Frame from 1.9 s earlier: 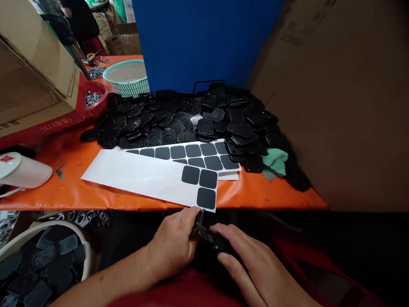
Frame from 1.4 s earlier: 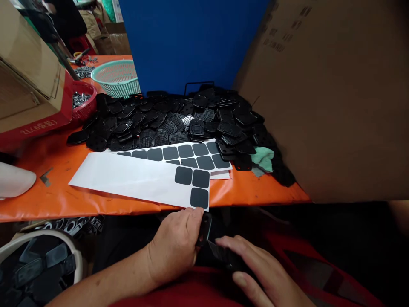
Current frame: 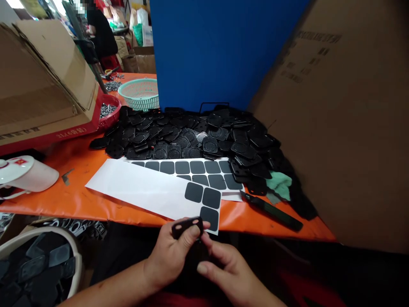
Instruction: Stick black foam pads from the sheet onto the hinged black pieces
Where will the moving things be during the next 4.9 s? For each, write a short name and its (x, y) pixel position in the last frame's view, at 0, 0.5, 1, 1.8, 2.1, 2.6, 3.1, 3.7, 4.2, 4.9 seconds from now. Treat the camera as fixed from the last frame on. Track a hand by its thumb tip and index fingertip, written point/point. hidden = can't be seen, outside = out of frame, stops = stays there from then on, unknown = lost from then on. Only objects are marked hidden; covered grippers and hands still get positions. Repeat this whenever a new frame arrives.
white foam-pad backing sheet: (155, 191) (155, 191) (155, 191) (148, 205) (153, 207) (159, 209) (152, 202) (145, 181) (156, 184) (138, 190)
hinged black piece: (188, 228) (235, 192) (213, 170) (212, 174) (212, 174) (212, 174) (212, 174) (212, 176) (213, 178) (212, 168)
black foam pad: (194, 192) (194, 192) (194, 192) (185, 220) (185, 225) (185, 231) (183, 218) (221, 157) (217, 160) (236, 136)
black foam pad: (210, 217) (210, 217) (210, 217) (192, 253) (185, 268) (175, 270) hidden hidden (195, 203) (199, 209)
left hand: (198, 223)/(209, 226) (168, 212)/(171, 218) (177, 229)/(180, 233) (171, 221)/(173, 211) (173, 226)/(173, 208) (170, 228)/(174, 213) (156, 210)/(154, 196) (157, 187)/(166, 184) (165, 190)/(170, 193) (182, 224)/(184, 221)
right hand: (198, 264)/(192, 264) (251, 183)/(236, 179) (233, 166)/(217, 164) (191, 265)/(180, 249) (191, 227)/(178, 220) (195, 233)/(183, 237) (202, 224)/(188, 227) (207, 190)/(220, 162) (213, 188)/(217, 164) (211, 167)/(231, 142)

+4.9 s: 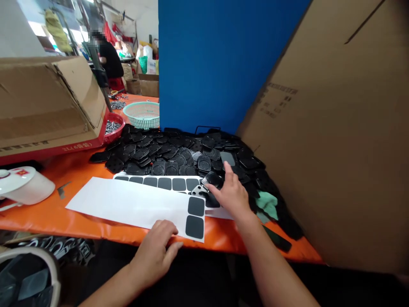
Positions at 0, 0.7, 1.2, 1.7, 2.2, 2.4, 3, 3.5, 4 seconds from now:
hinged black piece: (207, 186) (215, 188) (176, 238) (177, 241) stops
black foam pad: (228, 159) (238, 140) (191, 233) (186, 262) (181, 259) stops
left hand: (179, 241)/(180, 238) (181, 234)/(177, 211) (172, 231)/(180, 234) (166, 228)/(185, 241) stops
right hand: (206, 185)/(224, 163) (222, 174)/(244, 147) (209, 235)/(204, 232) (191, 247)/(191, 251) (184, 244)/(187, 248) stops

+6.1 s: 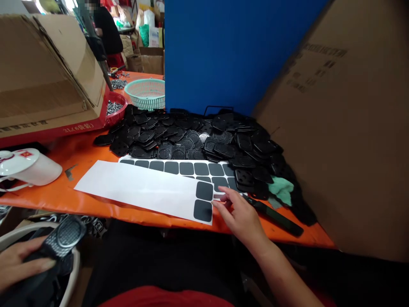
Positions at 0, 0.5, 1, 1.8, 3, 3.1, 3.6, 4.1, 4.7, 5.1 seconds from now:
white foam-pad backing sheet: (146, 188) (147, 188) (164, 184) (160, 176) (164, 173) (161, 174) (149, 171) (149, 175) stops
hinged black piece: (244, 177) (244, 177) (244, 177) (244, 177) (244, 177) (244, 177) (244, 177) (243, 177) (236, 176) (232, 185)
black foam pad: (203, 211) (203, 211) (199, 226) (185, 225) (193, 218) (192, 220) (250, 160) (274, 153) (259, 150) (257, 163)
right hand: (215, 200)/(217, 188) (202, 195)/(200, 182) (210, 194)/(208, 190) (193, 219)/(181, 216) (199, 217)/(191, 214) (200, 219)/(193, 216) (253, 188)/(262, 173) (242, 181)/(271, 161) (231, 175)/(258, 158) (238, 190)/(259, 171)

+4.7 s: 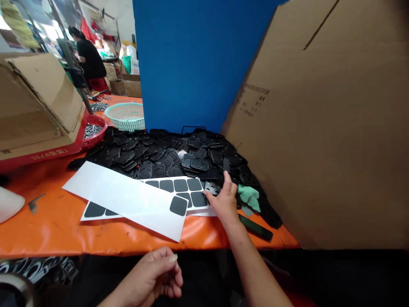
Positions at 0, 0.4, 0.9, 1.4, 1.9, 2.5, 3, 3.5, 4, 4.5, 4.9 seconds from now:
hinged black piece: (212, 189) (208, 199) (171, 253) (168, 248) (168, 264) (130, 237) (169, 281) (182, 254) (180, 262) (178, 270) (176, 277)
black foam pad: (226, 165) (223, 177) (181, 202) (181, 207) (180, 207) (176, 220) (254, 171) (290, 161) (238, 192) (166, 234) (189, 193)
green cloth: (249, 198) (249, 198) (249, 198) (249, 198) (249, 198) (249, 198) (247, 195) (253, 189) (176, 269) (156, 264) (185, 252)
left hand: (179, 254)/(174, 268) (176, 254)/(173, 236) (178, 274)/(167, 234) (155, 252)/(160, 255) (177, 286)/(170, 249) (152, 252)/(143, 233) outside/(172, 262) (183, 257)/(189, 254) (184, 283)/(187, 265) (176, 304)/(183, 296) (171, 304)/(175, 299)
right hand: (207, 190)/(227, 172) (211, 204)/(227, 184) (181, 236)/(188, 209) (176, 244)/(188, 213) (172, 243)/(185, 213) (165, 262)/(181, 225) (243, 198)/(257, 178) (261, 183)/(291, 166) (180, 276)/(184, 227) (178, 279)/(180, 244) (179, 263)/(185, 231)

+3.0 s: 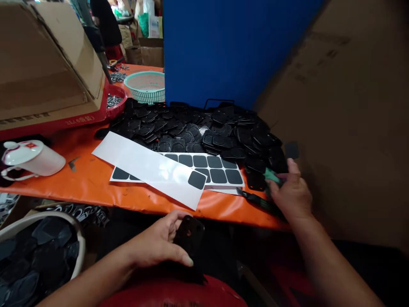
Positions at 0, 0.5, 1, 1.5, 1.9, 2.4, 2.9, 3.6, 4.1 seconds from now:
hinged black piece: (189, 237) (201, 219) (198, 224) (196, 230) (193, 235) (193, 228) (193, 221) (193, 222) (189, 224)
black foam pad: (291, 150) (355, 137) (274, 167) (190, 198) (217, 163) (180, 201) (285, 150) (211, 166) (196, 177)
green cloth: (273, 177) (285, 170) (195, 229) (177, 223) (205, 217) (188, 225) (247, 199) (276, 180) (276, 180)
left hand: (190, 267)/(192, 224) (204, 220)/(207, 220) (205, 240)/(206, 228) (196, 254)/(202, 250) (191, 253)/(194, 251) (188, 247)/(192, 245) (191, 240)/(198, 228) (189, 243)/(195, 227) (186, 235)/(180, 236)
right hand: (269, 179)/(292, 158) (301, 162)/(352, 144) (200, 234)/(209, 194) (199, 236)/(207, 206) (200, 224)/(212, 197) (193, 234)/(199, 209) (257, 184)/(289, 164) (216, 208)/(221, 176) (192, 221)/(197, 183)

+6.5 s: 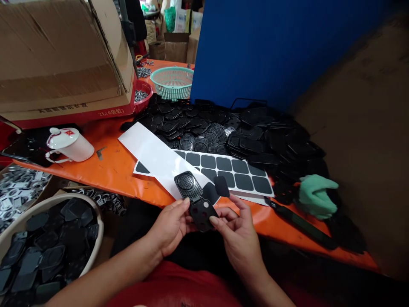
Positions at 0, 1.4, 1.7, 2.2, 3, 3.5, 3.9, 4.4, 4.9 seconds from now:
hinged black piece: (196, 200) (195, 226) (195, 226) (195, 224) (195, 225) (194, 225) (193, 226) (193, 228) (192, 230)
black foam pad: (222, 186) (200, 244) (200, 244) (199, 243) (198, 243) (198, 243) (197, 244) (196, 246) (195, 249)
left hand: (194, 199)/(199, 205) (191, 218)/(191, 231) (192, 218)/(191, 233) (192, 217)/(191, 232) (191, 222)/(190, 232) (191, 226)/(190, 234) (195, 227)/(195, 235) (193, 230)/(197, 235) (197, 232)/(199, 235)
right hand: (215, 214)/(229, 196) (205, 229)/(210, 237) (205, 230)/(209, 237) (204, 229)/(209, 236) (203, 229)/(207, 236) (202, 230)/(206, 235) (202, 231)/(205, 237) (202, 232)/(204, 238) (204, 235)/(200, 239)

